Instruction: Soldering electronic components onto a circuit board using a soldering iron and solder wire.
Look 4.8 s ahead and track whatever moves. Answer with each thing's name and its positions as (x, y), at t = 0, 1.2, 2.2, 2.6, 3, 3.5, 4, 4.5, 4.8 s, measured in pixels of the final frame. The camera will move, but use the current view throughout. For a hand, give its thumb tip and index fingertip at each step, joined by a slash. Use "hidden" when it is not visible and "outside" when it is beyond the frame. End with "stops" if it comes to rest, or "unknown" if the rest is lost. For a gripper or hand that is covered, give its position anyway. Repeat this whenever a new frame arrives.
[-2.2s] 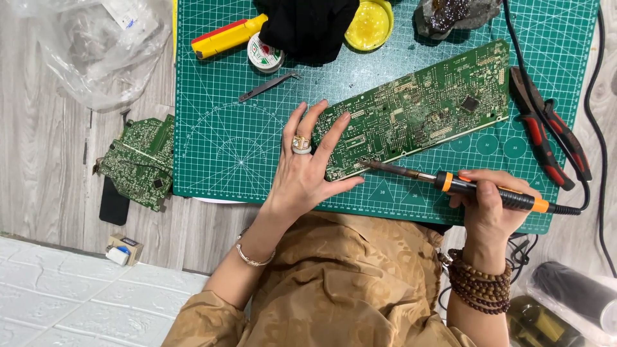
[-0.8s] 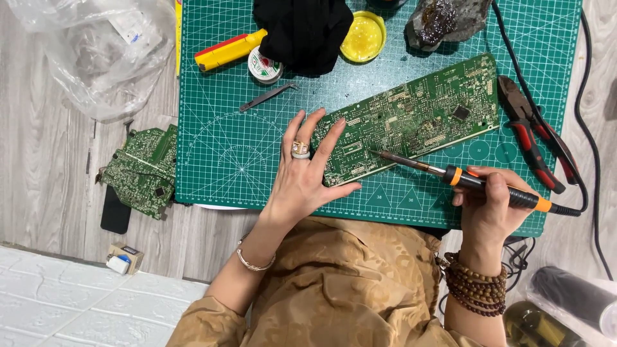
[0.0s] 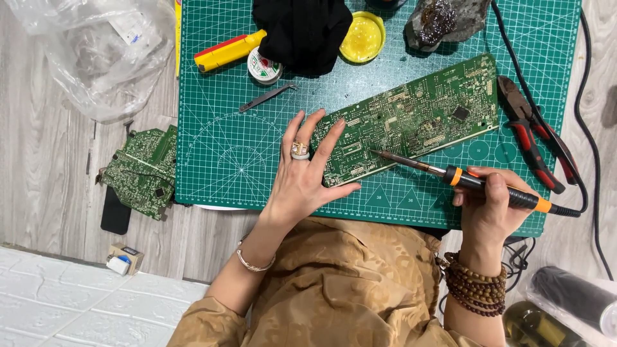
black and orange soldering iron: (467, 180) (464, 185) (508, 180) (505, 176) (503, 176) (504, 175) (507, 175) (519, 177) (531, 180)
long rectangular green circuit board: (409, 120) (412, 120) (418, 121) (421, 119) (424, 118) (424, 118) (423, 119) (423, 119) (416, 124)
left hand: (360, 186)/(343, 123) (361, 184)/(346, 123) (359, 183)/(346, 117) (359, 181)/(347, 119) (357, 178)/(349, 119) (358, 178)/(348, 120) (357, 178)/(348, 121) (356, 178)/(348, 118) (348, 179)/(337, 106)
right hand: (495, 176)/(478, 174) (490, 182)/(474, 177) (540, 177)/(522, 178) (530, 173)/(511, 172) (526, 172)/(506, 169) (531, 170)/(512, 172) (535, 170)/(517, 173) (543, 174)/(530, 176) (558, 175)/(537, 177)

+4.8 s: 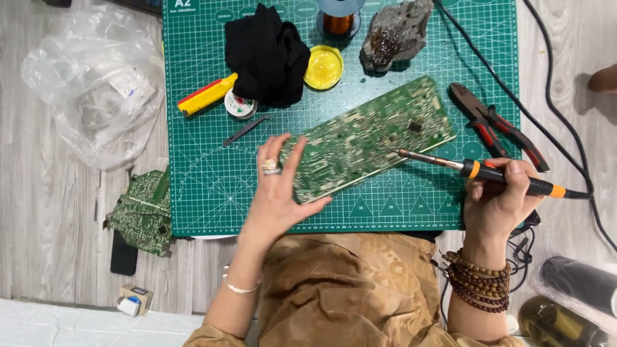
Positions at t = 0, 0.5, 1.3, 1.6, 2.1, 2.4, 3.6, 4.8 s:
black and orange soldering iron: (483, 173) (544, 123) (499, 4) (494, 15) (490, 12) (502, 13) stops
long rectangular green circuit board: (368, 140) (353, 159) (346, 147) (340, 152) (336, 152) (344, 154) stops
left hand: (330, 199)/(304, 137) (298, 198)/(283, 125) (289, 178)/(261, 138) (289, 178)/(261, 138) (289, 176)/(263, 138) (285, 169)/(272, 134) (281, 168)/(258, 129) (312, 209)/(310, 195)
right hand: (516, 164)/(499, 169) (607, 113)/(553, 119) outside/(511, 21) (517, 3)/(502, 32) outside/(505, 50) (515, 69)/(528, 69) (410, 121)/(400, 104) (340, 222)/(338, 214)

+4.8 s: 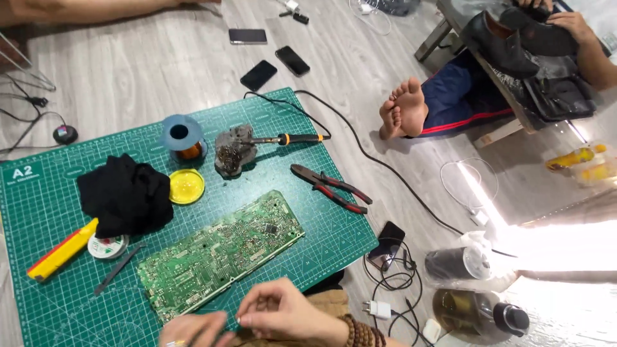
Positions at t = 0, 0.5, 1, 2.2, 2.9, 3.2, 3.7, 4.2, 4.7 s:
left hand: (229, 331)/(221, 316) (258, 331)/(258, 323) (253, 329)/(249, 324) (256, 329)/(254, 320) (252, 322)/(254, 312) (246, 314)/(246, 313) (240, 314)/(239, 312) stops
right hand: (244, 321)/(242, 315) (264, 326)/(259, 325) (264, 325)/(256, 323) (270, 320)/(265, 322) (264, 316)/(262, 318) (257, 317)/(255, 317) (251, 316)/(249, 315) stops

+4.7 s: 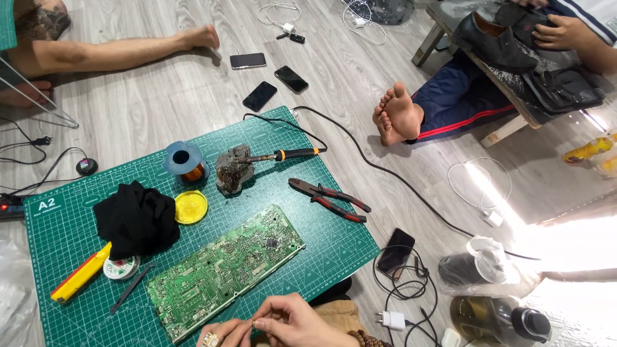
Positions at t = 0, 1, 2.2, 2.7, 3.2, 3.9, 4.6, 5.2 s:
long rectangular green circuit board: (227, 272) (227, 272) (235, 269) (246, 267) (245, 270) (249, 265) (250, 267) (245, 271)
left hand: (250, 327)/(250, 327) (222, 329)/(229, 317) (218, 321)/(166, 291) (227, 322)/(171, 286) (220, 325)/(165, 290) (221, 318)/(175, 288) (220, 313)/(179, 285) (219, 316)/(174, 287)
right hand: (257, 325)/(257, 327) (289, 275)/(282, 276) (279, 198)/(277, 192) (285, 202)/(282, 196) (269, 204)/(271, 204) (291, 178)/(286, 174) (303, 143)/(304, 149) (291, 150)/(298, 159)

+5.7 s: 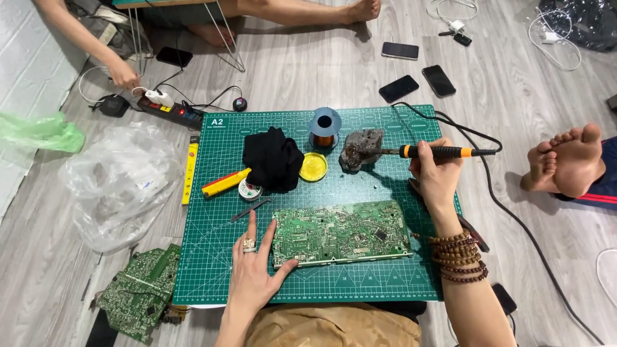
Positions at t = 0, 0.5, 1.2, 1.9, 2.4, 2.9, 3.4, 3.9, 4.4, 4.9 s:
right hand: (421, 144)/(425, 151) (422, 145)/(427, 155) (426, 149)/(432, 159) (419, 152)/(425, 162) (428, 147)/(433, 157) (426, 147)/(431, 158) (428, 148)/(433, 157) (427, 148)/(432, 158) (435, 145)/(438, 154) (431, 146)/(435, 150)

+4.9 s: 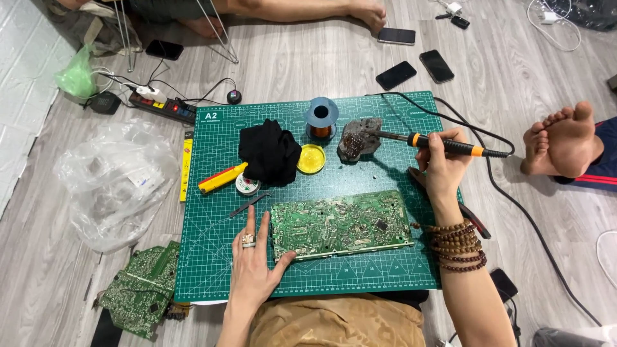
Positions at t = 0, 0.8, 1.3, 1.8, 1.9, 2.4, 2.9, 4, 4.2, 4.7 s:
black and orange soldering iron: (425, 142) (429, 139) (450, 134) (419, 155) (411, 159) (395, 169) (397, 167) (445, 137) stops
left hand: (295, 251)/(265, 212) (297, 253)/(266, 211) (301, 260)/(266, 211) stops
right hand: (432, 134)/(437, 138) (437, 134)/(441, 138) (468, 127)/(459, 135) (433, 145)/(431, 148) (423, 148)/(422, 154) (404, 155)/(403, 163) (406, 153)/(405, 162) (461, 130)/(458, 139) stops

